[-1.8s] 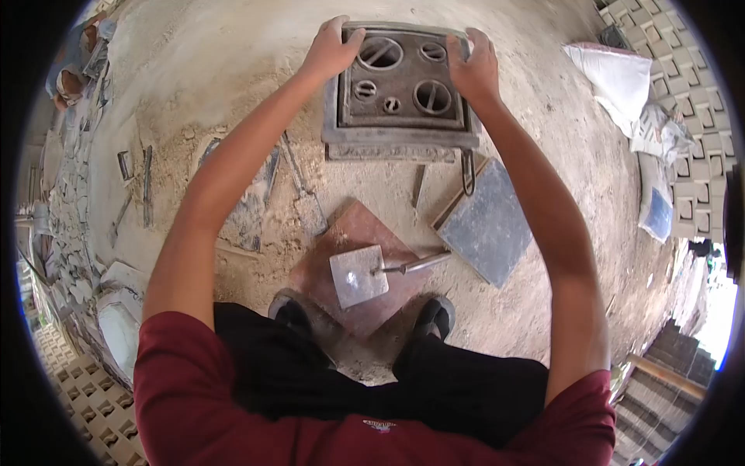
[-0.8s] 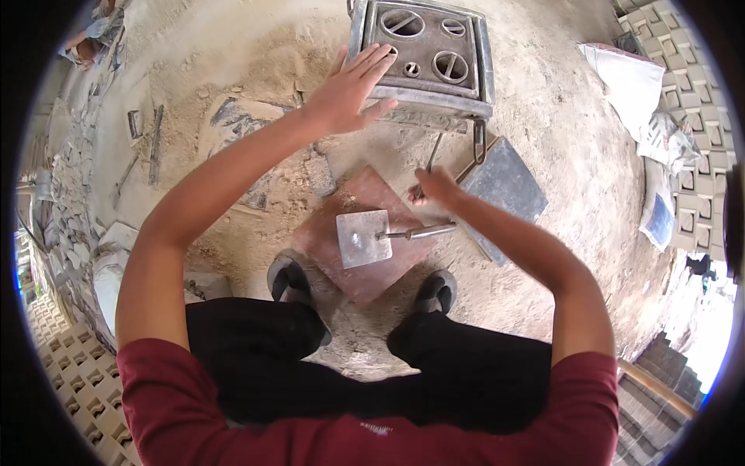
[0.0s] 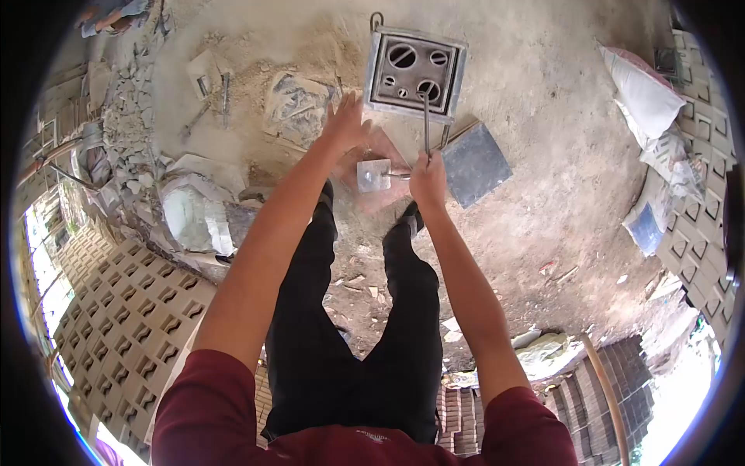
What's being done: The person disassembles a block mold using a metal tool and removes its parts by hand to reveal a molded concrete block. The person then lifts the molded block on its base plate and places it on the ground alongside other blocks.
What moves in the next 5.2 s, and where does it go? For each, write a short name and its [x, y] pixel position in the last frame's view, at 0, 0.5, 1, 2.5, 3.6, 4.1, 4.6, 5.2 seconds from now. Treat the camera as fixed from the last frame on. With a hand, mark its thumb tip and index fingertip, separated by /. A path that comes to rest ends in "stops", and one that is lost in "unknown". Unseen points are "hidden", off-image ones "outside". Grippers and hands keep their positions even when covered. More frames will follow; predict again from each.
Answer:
hooked metal rod: [427, 140] [392, 79] [382, 50] [379, 49] [383, 39] [362, 32] [359, 202] [361, 163]
large metal tube insert with crossbar: [402, 56] [402, 56] [402, 56] [402, 56] [402, 56] [386, 35] [372, 148] [340, 182]
left hand: [369, 122]/[360, 96] [370, 76]/[367, 51] [389, 81]/[384, 34] [390, 87]/[384, 37] unknown
right hand: [425, 152]/[426, 156] [386, 90]/[390, 97] [390, 66]/[383, 64] [395, 69]/[398, 63] [390, 60]/[389, 57] [377, 64]/[372, 70] [363, 230]/[353, 242] [338, 170]/[356, 173]

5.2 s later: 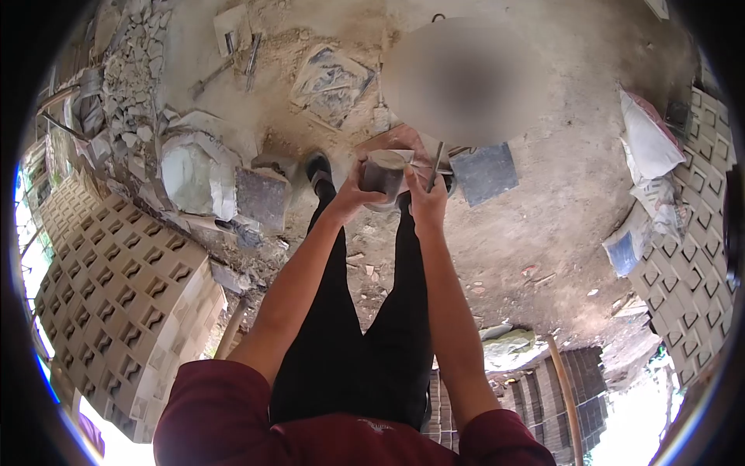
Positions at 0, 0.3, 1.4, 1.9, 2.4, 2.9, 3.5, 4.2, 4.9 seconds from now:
hooked metal rod: [434, 172] [373, 157] [386, 140] [444, 161] hidden hidden hidden hidden hidden
large metal tube insert with crossbar: [385, 174] [349, 176] [362, 128] stops
left hand: [384, 194]/[374, 155] [342, 194]/[343, 153] [368, 134]/[355, 121] [397, 115]/[384, 95] [461, 112]/[432, 62] [462, 113]/[431, 63] [461, 112]/[431, 62] [461, 112]/[432, 62] [470, 102]/[454, 60]
right hand: [407, 172]/[415, 175] [358, 160]/[363, 163] [384, 145]/[386, 145] [437, 167]/[439, 162] [495, 119]/[497, 113] [506, 107]/[505, 104] [501, 110]/[504, 103] [507, 35]/[502, 61] [509, 51]/[530, 64]

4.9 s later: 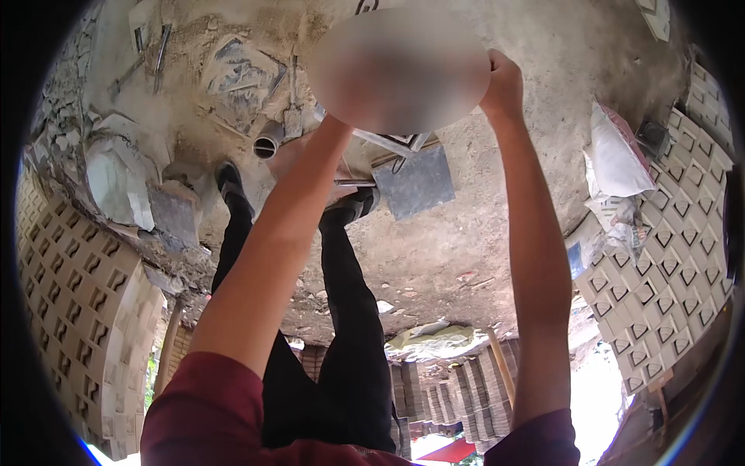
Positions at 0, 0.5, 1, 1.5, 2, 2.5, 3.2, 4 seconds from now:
hooked metal rod: hidden hidden hidden [485, 122] [468, 112] [450, 103] [458, 126] [455, 125]
left hand: [393, 116]/[377, 58] [393, 116]/[379, 58] [391, 116]/[378, 59] [414, 98]/[390, 45] unknown
right hand: [453, 56]/[485, 78] [441, 77]/[463, 78] [451, 82]/[449, 91] [447, 98]/[445, 108] [435, 99]/[445, 118] [440, 102]/[444, 120] [436, 96]/[437, 111] [439, 125]/[439, 129]

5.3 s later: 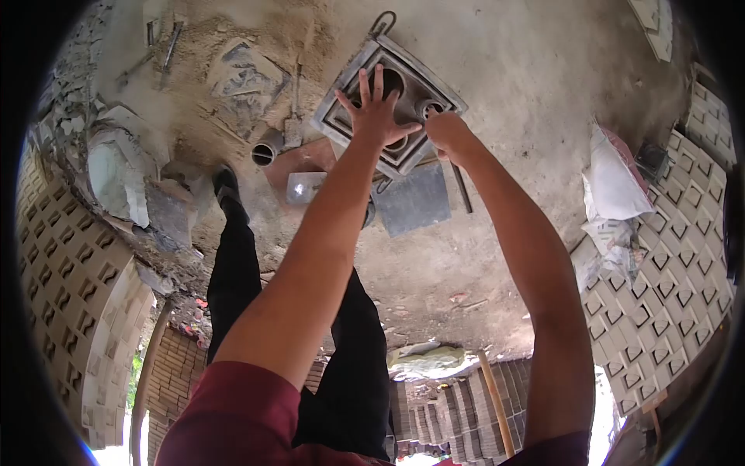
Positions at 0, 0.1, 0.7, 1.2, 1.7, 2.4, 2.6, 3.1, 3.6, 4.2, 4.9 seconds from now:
hooked metal rod: [453, 164] [445, 165] [445, 168] [460, 169] [449, 136] [480, 167] [456, 133] [450, 106] [468, 189] [431, 193] [455, 136]
narrow metal tube insert with crossbar: [430, 111] [430, 110] [430, 116] [436, 115] [432, 115] [434, 115] [434, 115] [432, 113] [454, 153] [271, 131] [306, 100]
left hand: [419, 128]/[397, 85] [416, 131]/[393, 93] [415, 131]/[393, 95] [416, 131]/[391, 93] [417, 132]/[391, 94] [418, 135]/[392, 92] [418, 133]/[391, 90] [417, 132]/[394, 94] [393, 134]/[377, 101] [299, 96]/[296, 98] [343, 77]/[349, 81]
right hand: [432, 146]/[430, 134] [427, 148]/[426, 138] [427, 146]/[429, 150] [432, 140]/[435, 135] [441, 139]/[454, 144] [477, 161]/[479, 180] [443, 132]/[452, 146] [419, 114]/[449, 115] [448, 157]/[461, 169] [441, 172]/[426, 168] [440, 132]/[432, 123]

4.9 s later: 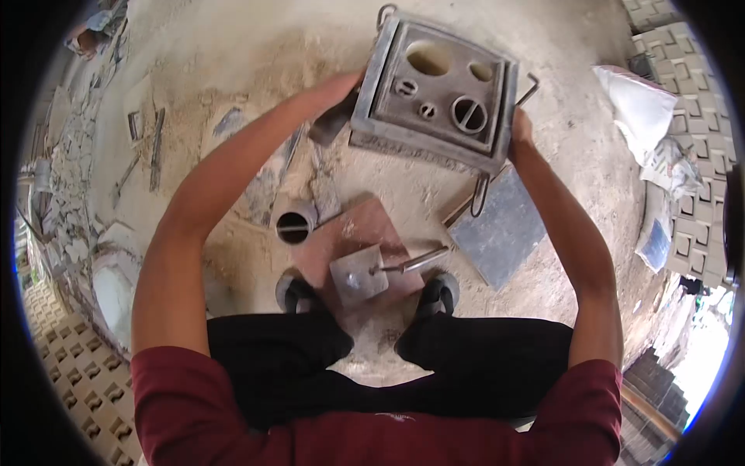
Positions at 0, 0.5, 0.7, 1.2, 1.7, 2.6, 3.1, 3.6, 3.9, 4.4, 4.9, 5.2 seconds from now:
hooked metal rod: [521, 100] [515, 92] [515, 89] [514, 88] [341, 144] [432, 113] [509, 119] [517, 115] [515, 92] [492, 95] [514, 133] [495, 119]
narrow metal tube insert with crossbar: [332, 121] [328, 126] [323, 123] [320, 119] [265, 162] [274, 211] [274, 211] hidden hidden hidden hidden hidden
left hand: [371, 67]/[377, 85] [372, 71]/[383, 90] [371, 80]/[372, 95] [368, 82]/[363, 83] [272, 124]/[263, 136] [383, 122]/[387, 81] [451, 104]/[459, 87] [490, 129]/[486, 112] [482, 117]/[468, 100] [473, 114]/[472, 101] [415, 125]/[401, 89] [413, 162]/[371, 128]
right hand: [503, 105]/[490, 102] [501, 96]/[485, 94] [494, 93]/[481, 94] [497, 88]/[486, 91] [289, 130]/[303, 151] [420, 115]/[419, 115] [509, 122]/[503, 120] [541, 114]/[544, 116] [556, 91]/[541, 74] [556, 90]/[509, 86] [494, 120]/[495, 133] [495, 135]/[500, 146]

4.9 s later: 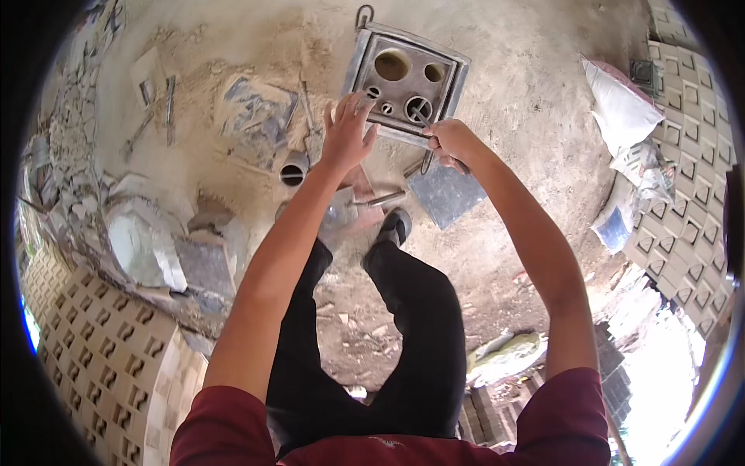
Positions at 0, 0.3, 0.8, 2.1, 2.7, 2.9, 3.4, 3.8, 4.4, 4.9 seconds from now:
hooked metal rod: [440, 140] [437, 122] [460, 128] [454, 112] [545, 81] [522, 84] [439, 74] [482, 106] hidden hidden
medium metal tube insert with crossbar: [419, 110] [419, 110] [419, 110] [419, 110] [414, 93] [411, 83] [404, 71] [448, 158] hidden hidden
left hand: [377, 129]/[371, 105] [369, 159]/[349, 135] [407, 137]/[361, 129] [441, 127]/[370, 106] [440, 127]/[388, 116] [432, 128]/[397, 129] [380, 89]/[400, 88] [398, 129]/[423, 113] unknown
right hand: [429, 130]/[427, 138] [432, 134]/[437, 140] [433, 121]/[439, 119] [439, 115]/[449, 123] [503, 77]/[533, 82] [485, 78]/[511, 91] [409, 78]/[421, 76] [480, 158]/[471, 142] unknown

